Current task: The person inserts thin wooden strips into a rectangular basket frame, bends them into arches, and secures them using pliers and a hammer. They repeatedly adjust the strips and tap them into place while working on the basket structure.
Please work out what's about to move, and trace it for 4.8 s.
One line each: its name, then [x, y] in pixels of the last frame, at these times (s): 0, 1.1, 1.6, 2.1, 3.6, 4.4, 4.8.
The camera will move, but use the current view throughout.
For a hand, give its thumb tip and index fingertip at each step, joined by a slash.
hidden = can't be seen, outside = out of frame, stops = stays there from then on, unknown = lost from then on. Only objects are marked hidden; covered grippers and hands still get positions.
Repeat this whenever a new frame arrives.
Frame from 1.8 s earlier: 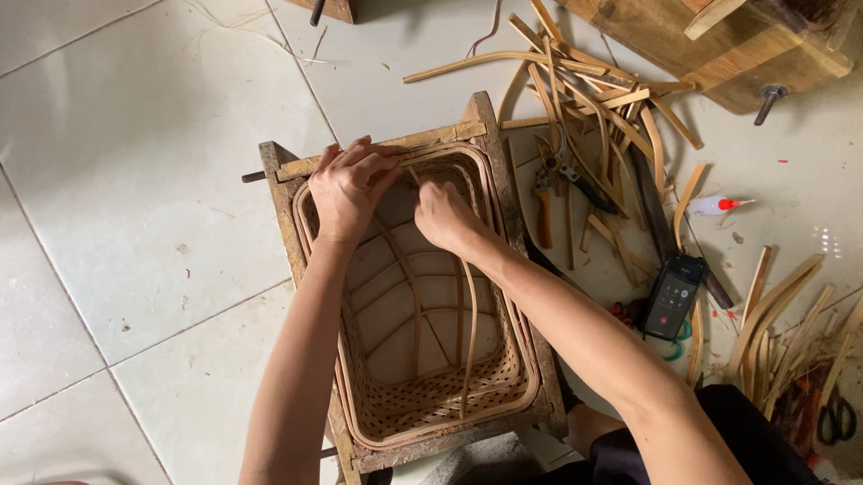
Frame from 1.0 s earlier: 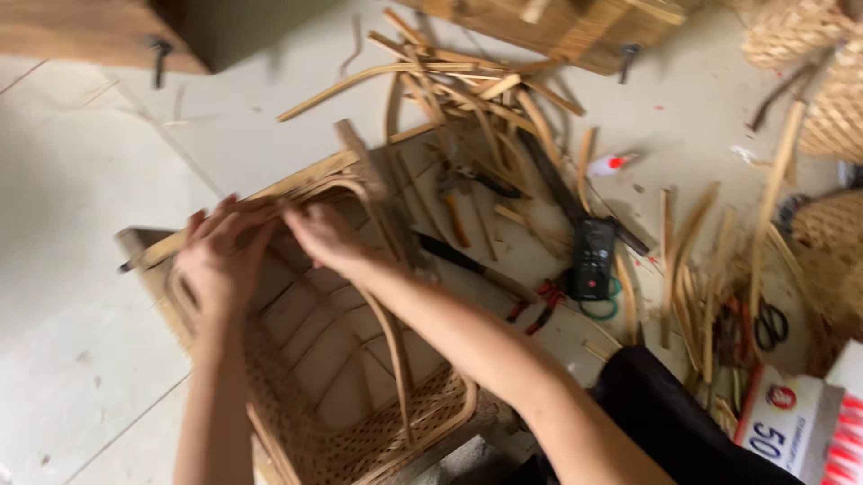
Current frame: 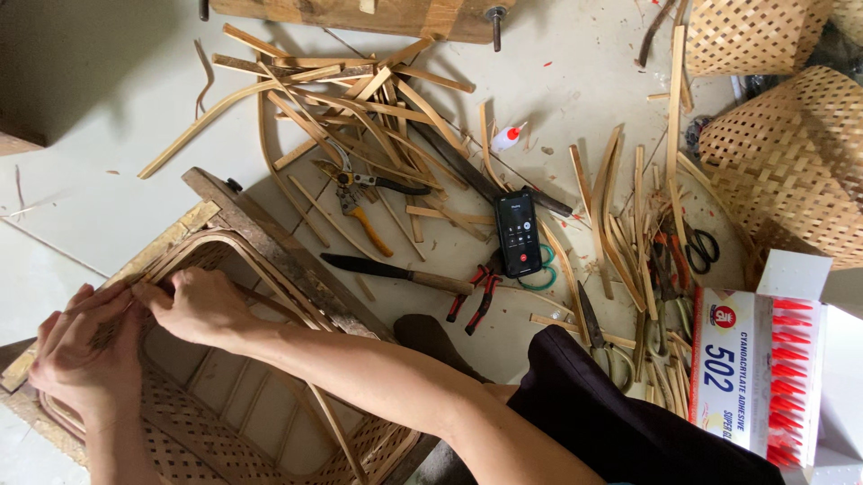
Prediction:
woven basket in rectangular wooden frame: [243, 384] [260, 355] [241, 350] [212, 334] [203, 308] [196, 300] [196, 300]
wide curved wooden strip: [236, 97] [243, 79] [146, 27] outside [234, 289] [188, 280] [188, 280]
thin curved wooden strip: [310, 384] [231, 251] stops
left hand: [124, 314]/[121, 309] [126, 303]/[123, 303] [118, 276]/[109, 270] [98, 245]/[91, 241] [97, 224]/[88, 218] [74, 235]/[26, 211] [192, 391]/[139, 354]
right hand: [123, 283]/[176, 313] [337, 67]/[326, 41] outside outside [181, 232]/[183, 235] [170, 228]/[151, 204] [149, 354]/[163, 343]

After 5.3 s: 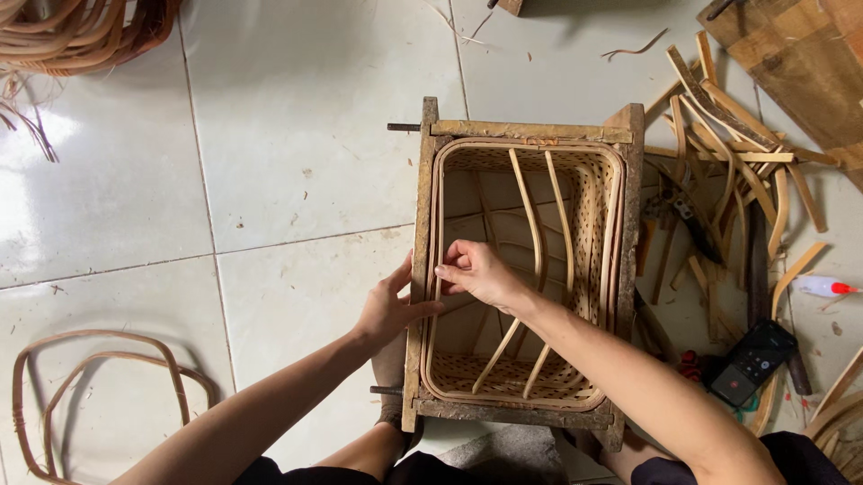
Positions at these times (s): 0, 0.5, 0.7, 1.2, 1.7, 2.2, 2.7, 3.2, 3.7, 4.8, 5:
woven basket in rectangular wooden frame: [523, 272] [532, 271] [531, 271] [521, 273] [506, 281] [502, 279] [509, 280] [505, 294] [481, 291] [458, 262] [459, 265]
black smartphone: [750, 364] [750, 364] [750, 364] [750, 364] [750, 364] [750, 364] [750, 364] [750, 364] [750, 364] [795, 406] [812, 388]
left hand: [438, 307]/[416, 246] [439, 308]/[418, 249] [436, 306]/[423, 249] [573, 377]/[563, 309] [630, 411]/[597, 331] [447, 303]/[466, 279] [455, 306]/[480, 290] [571, 175]/[587, 162] [567, 165]/[583, 167] [518, 162]/[530, 166] [521, 160]/[531, 164]
right hand: [439, 268]/[443, 268] [439, 270]/[445, 268] [435, 265]/[443, 262] [631, 291]/[649, 254] [589, 292]/[630, 252] [587, 290]/[623, 256] [599, 286]/[627, 256] [691, 280]/[690, 265] [728, 374]/[727, 361] [703, 399]/[792, 417] [670, 397]/[706, 392]

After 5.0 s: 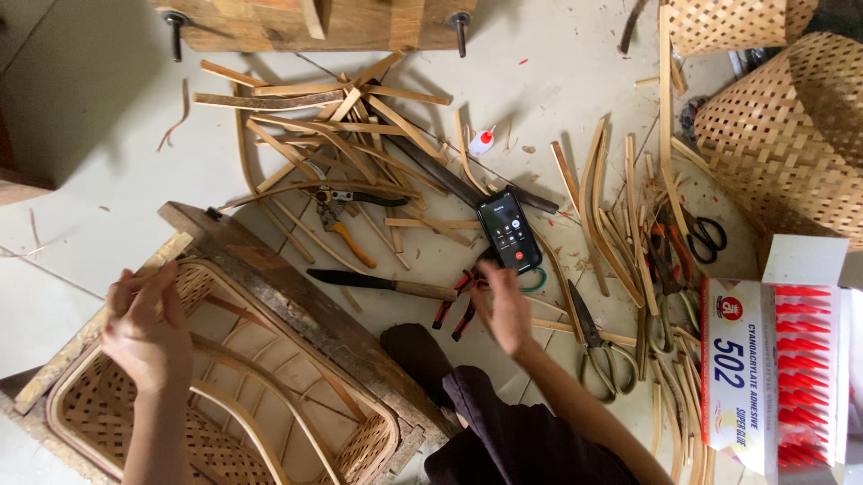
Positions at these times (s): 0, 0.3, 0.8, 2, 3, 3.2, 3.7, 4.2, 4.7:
woven basket in rectangular wooden frame: [229, 384] [229, 379] [244, 389] [262, 379] [262, 374] [262, 369] [269, 347] [261, 346] [235, 349]
red and black pliers: [467, 290] [470, 285] [474, 280] [241, 272] [238, 273] [238, 266] [140, 340] [132, 334] [201, 395]
left hand: [161, 282]/[173, 276] [165, 274]/[173, 265] [188, 253]/[185, 244] [198, 236]/[198, 220] [210, 237]/[205, 219] [166, 250]/[171, 234] [134, 334]/[100, 333] [119, 333]/[109, 325] [224, 453]/[195, 424]
right hand: [473, 285]/[483, 260] [467, 305]/[458, 286] [484, 308]/[478, 263] [265, 279]/[275, 282] [257, 278]/[272, 284] [260, 267]/[281, 281] [179, 351]/[205, 332] [175, 344]/[196, 322] [273, 388]/[257, 366]

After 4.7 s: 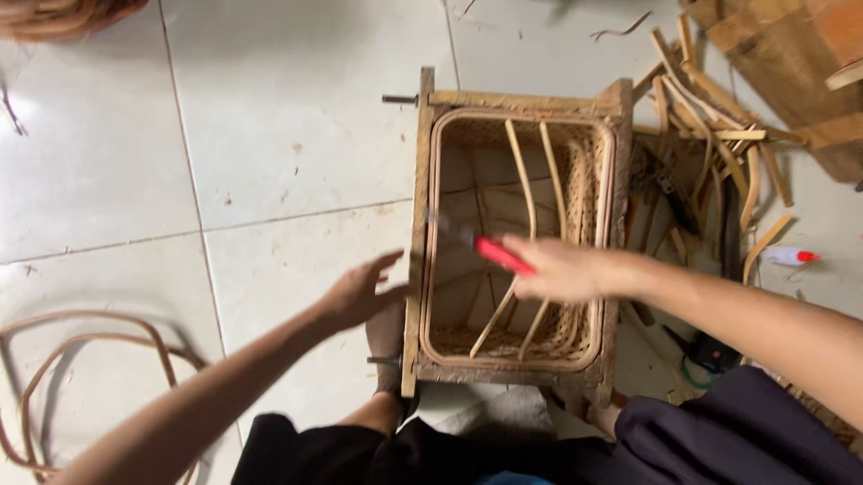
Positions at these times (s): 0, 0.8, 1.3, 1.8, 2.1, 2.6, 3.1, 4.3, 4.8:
woven basket in rectangular wooden frame: [516, 242] [505, 243] [498, 250] [498, 250] [498, 250] [444, 239] [429, 234] [443, 256] [442, 258]
red and black pliers: [495, 251] [482, 358] [624, 351] [687, 336] [594, 431] [549, 416] [549, 342] [572, 305] [558, 299]
left hand: [412, 284]/[398, 244] [427, 338]/[402, 278] [429, 341]/[405, 268] [521, 391]/[564, 361] [444, 146]/[471, 106] [378, 126]/[356, 113] [369, 133]/[333, 121] [541, 256]/[564, 219] [555, 237]/[575, 227]
right hand: [522, 293]/[504, 263] [538, 361]/[487, 320] [661, 353]/[611, 308] [712, 394]/[672, 339] [602, 468]/[580, 424] [528, 455]/[519, 408] [524, 364]/[527, 332] [572, 326]/[557, 307] [557, 318]/[545, 304]

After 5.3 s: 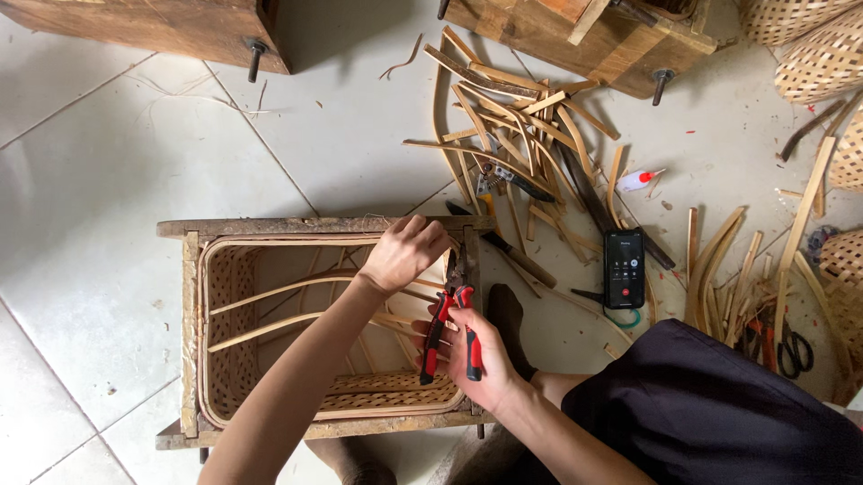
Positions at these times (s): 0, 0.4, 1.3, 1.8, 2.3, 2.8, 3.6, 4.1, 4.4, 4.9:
woven basket in rectangular wooden frame: [328, 327] [328, 328] [332, 329] [331, 328] [332, 328] [336, 315] [336, 315] [343, 307] stops
red and black pliers: [452, 307] [448, 305] [459, 306] [461, 299] [465, 296] [461, 295] [395, 312] [278, 252] [274, 258] [283, 254]
left hand: [432, 245]/[438, 237] [428, 253]/[437, 241] [412, 249]/[425, 233] [414, 247]/[420, 234] [414, 251]/[420, 239] [359, 231]/[395, 206] [310, 422]/[315, 407] [232, 302]/[214, 277] [232, 305]/[217, 279] [231, 315]/[220, 283]
right hand: [457, 311]/[436, 312] [446, 306]/[429, 308] [457, 315]/[437, 314] [460, 305]/[442, 305] [459, 299]/[444, 304] [464, 296]/[439, 308] [412, 323]/[386, 312] [317, 265]/[291, 226] [316, 268]/[291, 237] [321, 265]/[292, 239]

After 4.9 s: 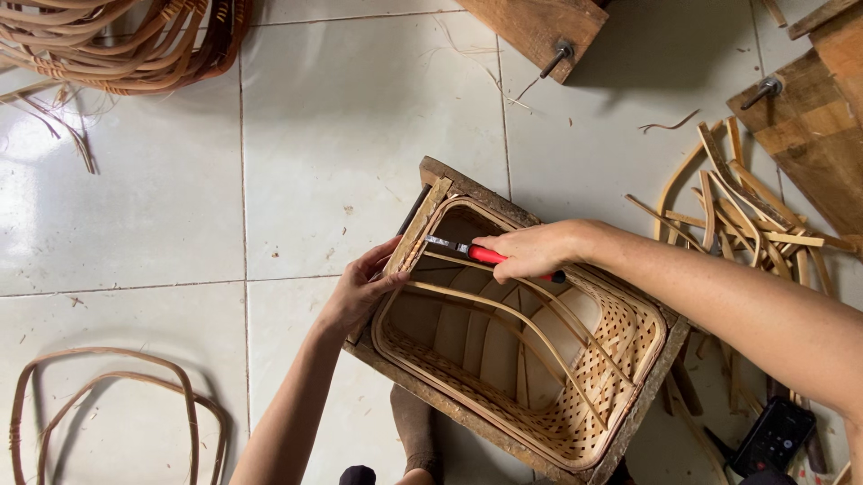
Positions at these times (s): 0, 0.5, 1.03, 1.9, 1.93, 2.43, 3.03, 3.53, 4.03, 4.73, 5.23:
woven basket in rectangular wooden frame: [515, 330] [518, 327] [520, 328] [480, 334] [480, 334] [480, 334] [480, 334] [481, 337] [478, 329] [491, 282] [500, 275]
red and black pliers: [483, 255] [482, 252] [481, 251] [689, 425] [673, 432] [635, 449] [667, 451] [667, 451] [667, 451] [667, 451] hidden
left hand: [407, 277]/[401, 240] [407, 276]/[402, 239] [409, 273]/[403, 238] [397, 377]/[404, 344] [398, 378]/[404, 345] unknown
right hand: [500, 280]/[477, 238] [494, 276]/[476, 244] [494, 275]/[504, 262] [662, 431]/[700, 423] [653, 442]/[689, 437] [629, 472]/[663, 459] [678, 389]/[699, 367] [641, 338]/[660, 306] [588, 413]/[623, 382] [627, 339]/[631, 316] [572, 383]/[565, 367]

